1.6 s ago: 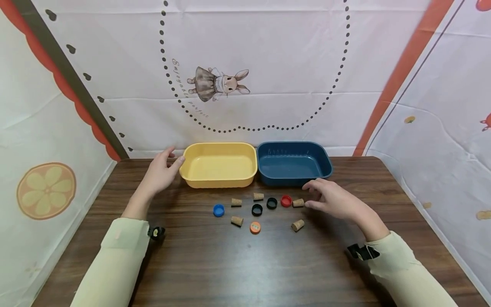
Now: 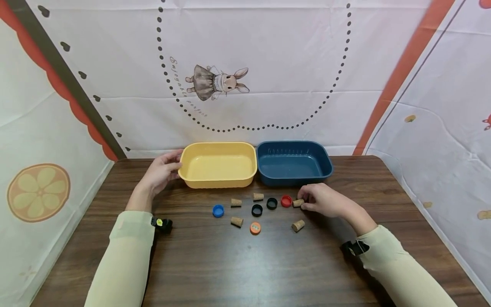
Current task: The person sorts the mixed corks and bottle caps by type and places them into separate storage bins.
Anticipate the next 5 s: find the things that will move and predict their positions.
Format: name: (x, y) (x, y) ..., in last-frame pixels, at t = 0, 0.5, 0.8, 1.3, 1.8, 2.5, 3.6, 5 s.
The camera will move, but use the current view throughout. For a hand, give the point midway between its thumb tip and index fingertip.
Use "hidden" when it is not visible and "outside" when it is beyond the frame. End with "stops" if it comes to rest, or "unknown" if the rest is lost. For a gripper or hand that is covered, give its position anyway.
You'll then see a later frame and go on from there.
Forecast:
tan cork: (298, 203) (298, 200) (291, 191) (272, 174) (251, 163) (234, 163) (234, 170) (234, 170)
right hand: (298, 205) (297, 201) (291, 193) (271, 176) (250, 164) (233, 163) (239, 160) (284, 179)

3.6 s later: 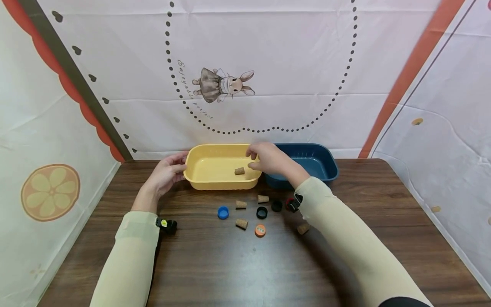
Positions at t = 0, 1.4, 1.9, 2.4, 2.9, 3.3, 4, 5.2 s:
red bottle cap: (289, 203) (289, 203) (289, 203) (289, 203) (292, 203) (293, 204) (294, 200) (299, 168)
right hand: (244, 162) (289, 181) (294, 198) (291, 203) (289, 205) (289, 205) (291, 202) (296, 170)

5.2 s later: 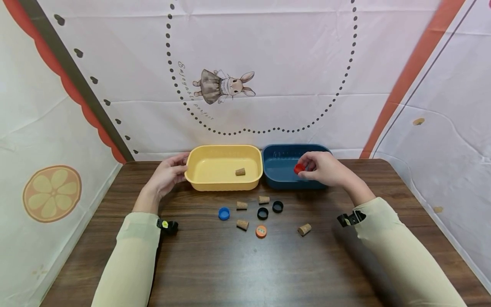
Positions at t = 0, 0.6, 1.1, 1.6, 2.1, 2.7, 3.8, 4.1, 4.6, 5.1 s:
red bottle cap: (299, 169) (293, 162) (288, 164) (286, 168) stops
right hand: (297, 171) (289, 165) (285, 165) (283, 165) (286, 162) (293, 168) (304, 207) (304, 217) (304, 228) (304, 230)

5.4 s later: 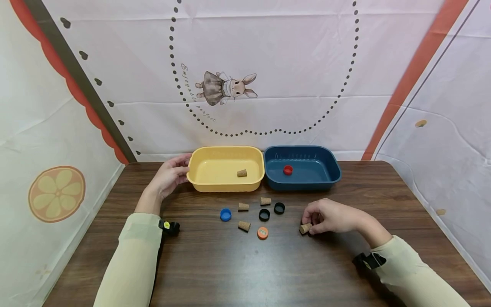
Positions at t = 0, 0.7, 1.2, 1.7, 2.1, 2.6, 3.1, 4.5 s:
tan cork: (305, 229) (300, 206) (281, 186) (266, 174) (254, 169) (242, 170) (235, 175) hidden
right hand: (305, 230) (297, 209) (281, 188) (263, 176) (252, 172) (240, 172) (232, 175) (251, 177)

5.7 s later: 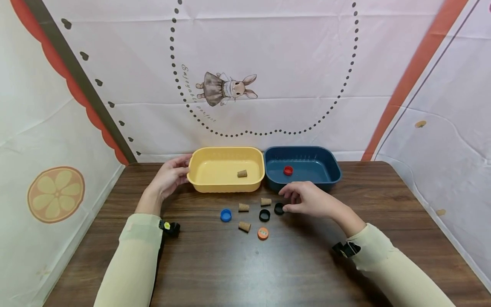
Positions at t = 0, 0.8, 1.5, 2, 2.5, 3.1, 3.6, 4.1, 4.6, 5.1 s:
black bottle cap: (279, 208) (280, 208) (282, 209) (284, 203) (294, 187) (302, 171) (303, 166) (302, 165) (299, 170) (299, 169)
right hand: (279, 203) (277, 210) (279, 210) (282, 205) (290, 190) (299, 174) (301, 168) (298, 166) stops

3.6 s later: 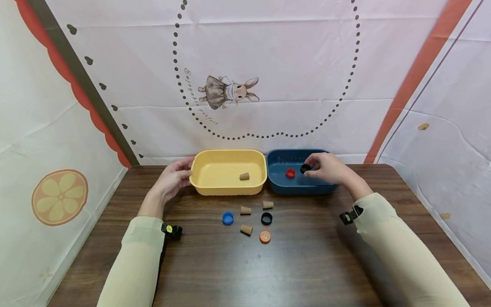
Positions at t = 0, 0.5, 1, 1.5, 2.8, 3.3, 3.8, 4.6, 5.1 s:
tan cork: (268, 205) (268, 205) (268, 205) (268, 205) (268, 205) (268, 205) (268, 205) (268, 205) (264, 195)
right hand: (303, 170) (301, 169) (300, 168) (298, 167) (276, 196) (269, 203) (265, 205) (265, 207) (261, 197)

